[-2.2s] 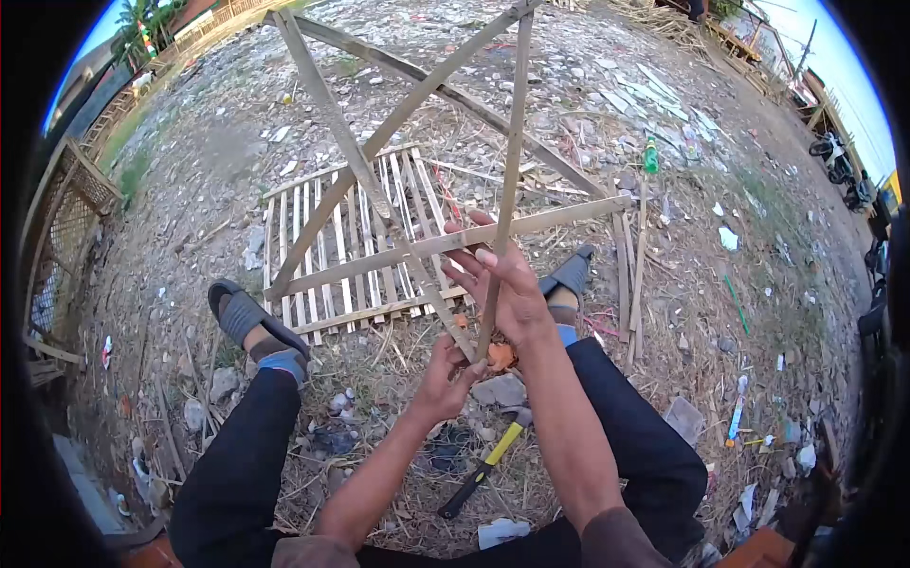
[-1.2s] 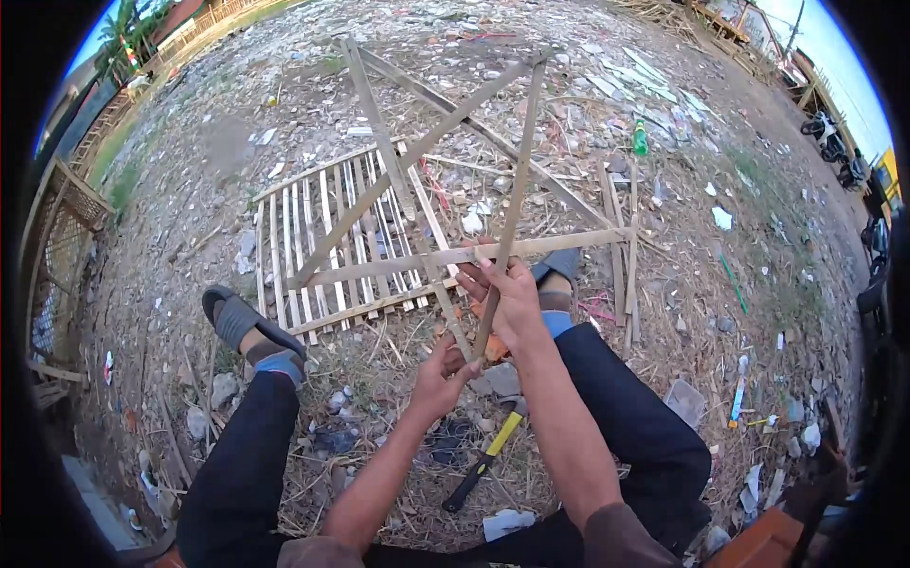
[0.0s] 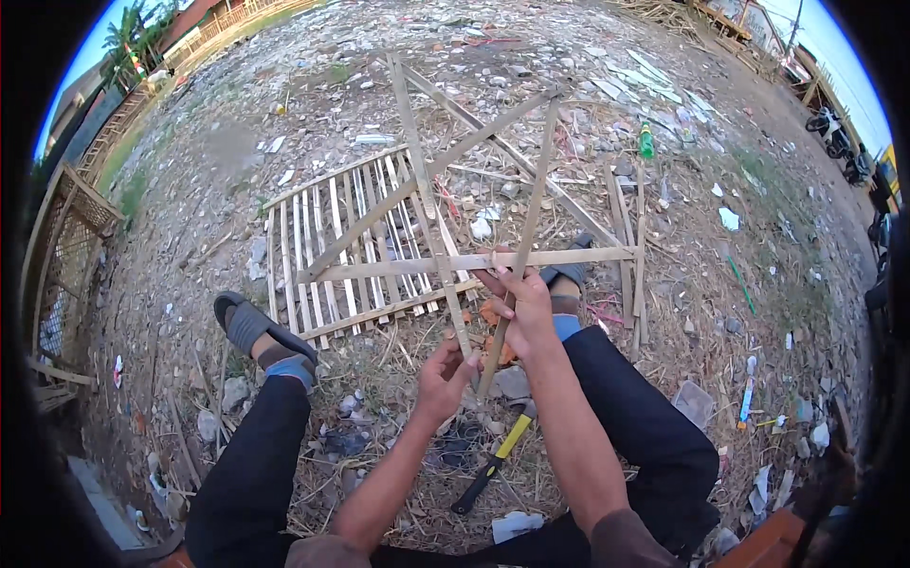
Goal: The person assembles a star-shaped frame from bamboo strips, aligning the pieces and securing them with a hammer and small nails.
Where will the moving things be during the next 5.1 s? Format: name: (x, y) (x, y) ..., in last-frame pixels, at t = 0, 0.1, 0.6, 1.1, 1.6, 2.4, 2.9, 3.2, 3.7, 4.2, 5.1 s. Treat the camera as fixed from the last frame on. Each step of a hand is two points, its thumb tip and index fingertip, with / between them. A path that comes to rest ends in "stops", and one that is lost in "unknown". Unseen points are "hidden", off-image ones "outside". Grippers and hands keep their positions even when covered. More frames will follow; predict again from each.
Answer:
star-shaped bamboo strip frame: (472, 206) (474, 206) (479, 210) (492, 219) (463, 220) (461, 212) (492, 211) (490, 232) (445, 264) (440, 272) (472, 217)
left hand: (473, 359)/(472, 346) (471, 359)/(471, 347) (469, 359)/(468, 349) (449, 358)/(448, 347) (299, 322)/(302, 311) (320, 309)/(326, 300) (469, 368)/(462, 347) (492, 392)/(473, 351) (480, 376)/(461, 351) (478, 378)/(462, 355) (424, 355)/(426, 348)
right hand: (502, 269)/(499, 254) (502, 270)/(497, 254) (506, 272)/(501, 258) (525, 274)/(521, 262) (532, 281)/(527, 269) (522, 282)/(516, 266) (506, 277)/(505, 264) (504, 283)/(500, 272) (487, 332)/(478, 329) (468, 356)/(460, 353) (508, 281)/(496, 289)

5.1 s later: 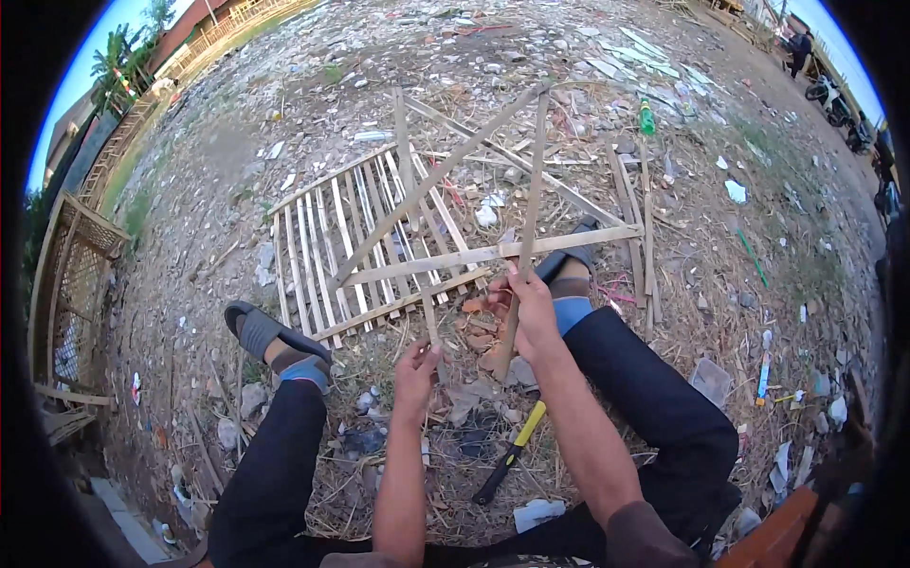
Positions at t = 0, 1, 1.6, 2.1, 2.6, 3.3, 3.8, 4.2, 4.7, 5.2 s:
star-shaped bamboo strip frame: (472, 206) (466, 223) (497, 219) (496, 228) (466, 237) (478, 244) (496, 235) (492, 226) (499, 238) (502, 248)
left hand: (435, 348)/(437, 341) (298, 309)/(305, 310) (398, 341)/(401, 339) (499, 368)/(495, 355) (495, 368)/(491, 346) (504, 373)/(500, 353) (510, 380)/(506, 359) (510, 376)/(507, 356) (498, 375)/(495, 351) (493, 383)/(492, 361)
right hand: (513, 267)/(502, 276) (537, 270)/(532, 271) (538, 274)/(532, 276) (512, 281)/(504, 289) (505, 320)/(498, 314) (524, 305)/(508, 310) (519, 279)/(513, 277) (523, 273)/(512, 271) (529, 278)/(519, 281) (541, 282)/(535, 293)

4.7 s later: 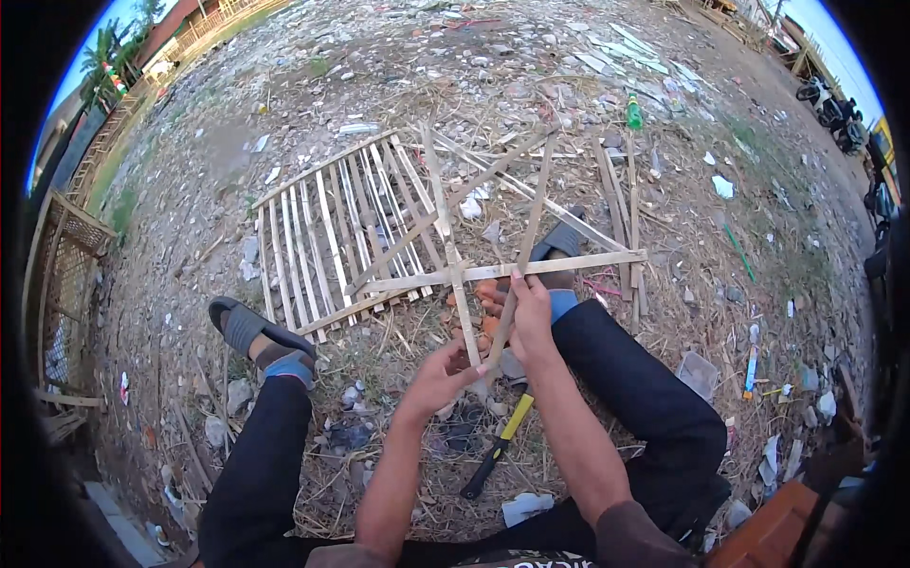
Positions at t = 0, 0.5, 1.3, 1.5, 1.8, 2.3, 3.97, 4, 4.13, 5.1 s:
star-shaped bamboo strip frame: (486, 230) (489, 241) (483, 255) (483, 255) (482, 252) (475, 257) (460, 235) (459, 234) (472, 237) (538, 240)
left hand: (485, 368)/(482, 344) (480, 376)/(479, 354) (456, 342)/(461, 340) (450, 339)/(454, 339) (439, 335)/(440, 334) (386, 326)/(383, 320) (316, 305)/(313, 308) (325, 307)/(322, 310) (372, 320)/(367, 320) (462, 332)/(463, 307)
right hand: (517, 270)/(506, 273) (529, 274)/(522, 285) (522, 283)/(514, 291) (521, 284)/(515, 294) (523, 284)/(516, 293) (531, 287)/(526, 298) (544, 298)/(531, 300) (545, 298)/(531, 301) (544, 298)/(529, 300) (589, 301)/(568, 291)

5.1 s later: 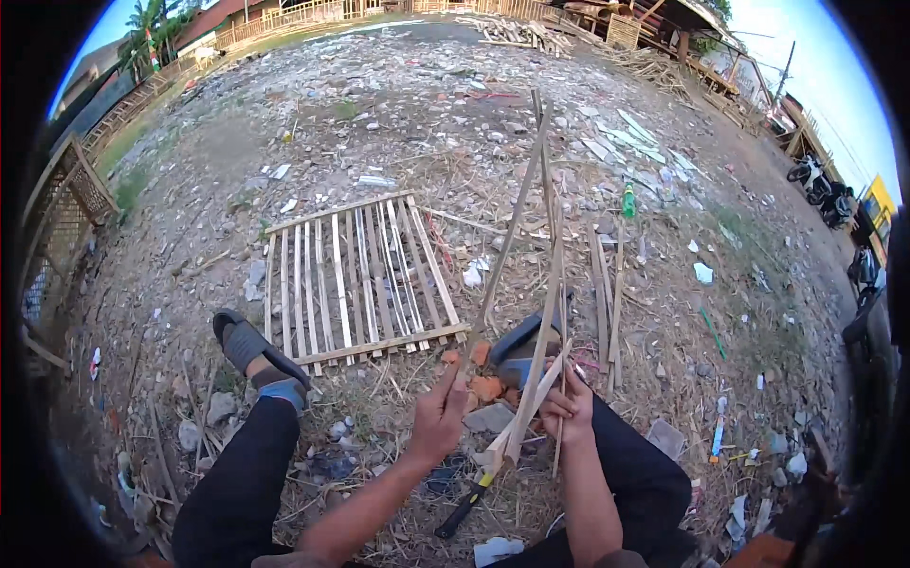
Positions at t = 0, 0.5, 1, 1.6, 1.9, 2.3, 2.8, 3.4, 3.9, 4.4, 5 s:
star-shaped bamboo strip frame: (533, 312) (530, 315) (532, 315) (545, 299) (552, 296) (526, 312) (456, 343) (412, 365) (380, 374) (390, 332) (364, 257)
claw hammer with yellow and black handle: (481, 486) (481, 486) (481, 486) (481, 486) (481, 486) (481, 486) (481, 486) (481, 486) (479, 485) (490, 472) (503, 490)
left hand: (460, 383)/(462, 362) (462, 395)/(464, 373) (432, 369)/(441, 388) (393, 347)/(393, 367) (379, 333)/(379, 357) (343, 297)/(341, 326) (301, 391)/(305, 415) (355, 471)/(372, 485) (395, 475)/(414, 481) (417, 461)/(428, 468) (360, 378)/(360, 389)
right hand: (570, 368)/(553, 358) (581, 368)/(570, 366) (596, 366)/(587, 367) (609, 365)/(596, 371) (607, 368)/(594, 374) (593, 368)/(579, 377) (531, 357)/(525, 366) (481, 327)/(489, 322) (484, 469)/(498, 459) (475, 482)/(510, 464) (495, 496)/(522, 466)

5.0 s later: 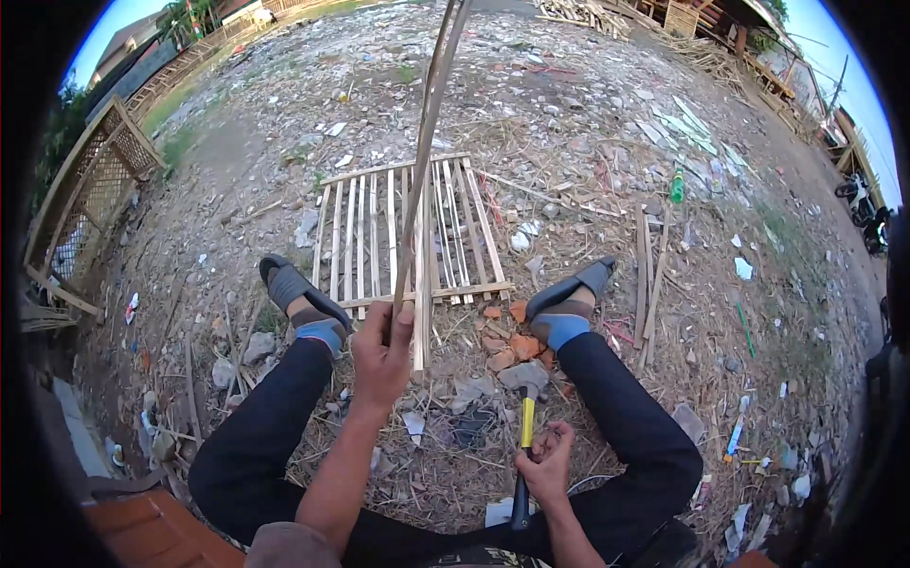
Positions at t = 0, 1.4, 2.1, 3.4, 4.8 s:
star-shaped bamboo strip frame: (424, 199) (497, 283) (492, 282) (494, 284) (490, 291)
claw hammer with yellow and black handle: (526, 447) (656, 287) (648, 275) (618, 300) (601, 364)
left hand: (409, 311)/(406, 325) (488, 431)/(478, 425) (486, 430)/(478, 426) (448, 451)/(441, 447) (531, 298)/(534, 291)
right hand: (517, 453)/(548, 426) (650, 304)/(656, 294) (639, 289)/(645, 282) (601, 299)/(608, 312) (593, 368)/(599, 377)

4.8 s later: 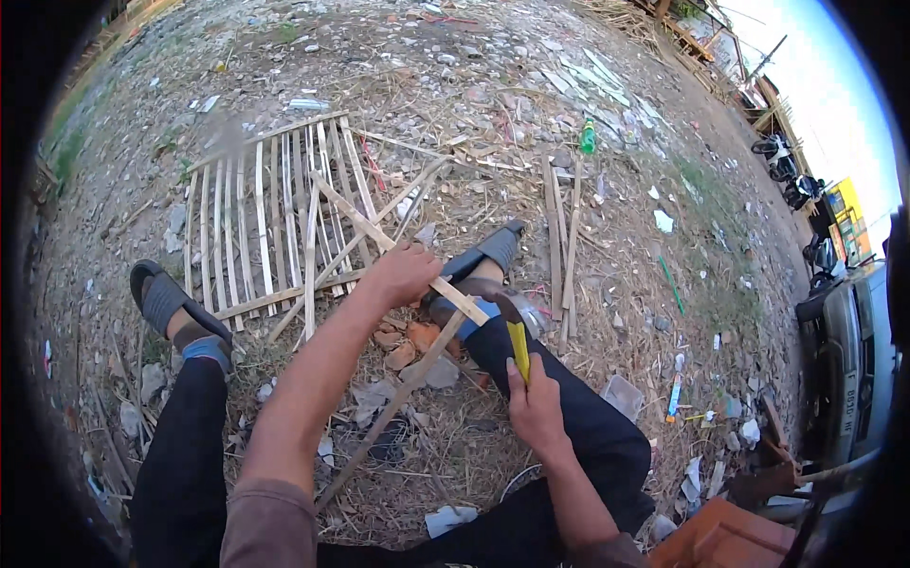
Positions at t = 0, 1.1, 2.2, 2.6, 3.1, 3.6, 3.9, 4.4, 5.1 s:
star-shaped bamboo strip frame: (377, 277) (361, 293) (358, 306) (361, 303) (357, 316) (366, 308) (404, 310) (423, 329) (345, 239)
claw hammer with yellow and black handle: (522, 362) (522, 386) (534, 413) (527, 414) (510, 400) (545, 405) (495, 385) (487, 374) (527, 420)
left hand: (426, 279)/(429, 271) (419, 301)/(420, 297) (425, 313)/(424, 308) (426, 310)/(423, 305) (420, 319)/(418, 316) (428, 304)/(422, 300) (458, 280)/(437, 280) (447, 259)/(425, 273) (155, 37)/(202, 81)
right hand: (512, 364)/(520, 372) (519, 385)/(527, 389) (514, 414)/(517, 420) (503, 415)/(505, 415) (501, 397)/(509, 408) (521, 393)/(519, 396) (461, 379)/(472, 355) (438, 371)/(443, 349) (507, 419)/(516, 394)

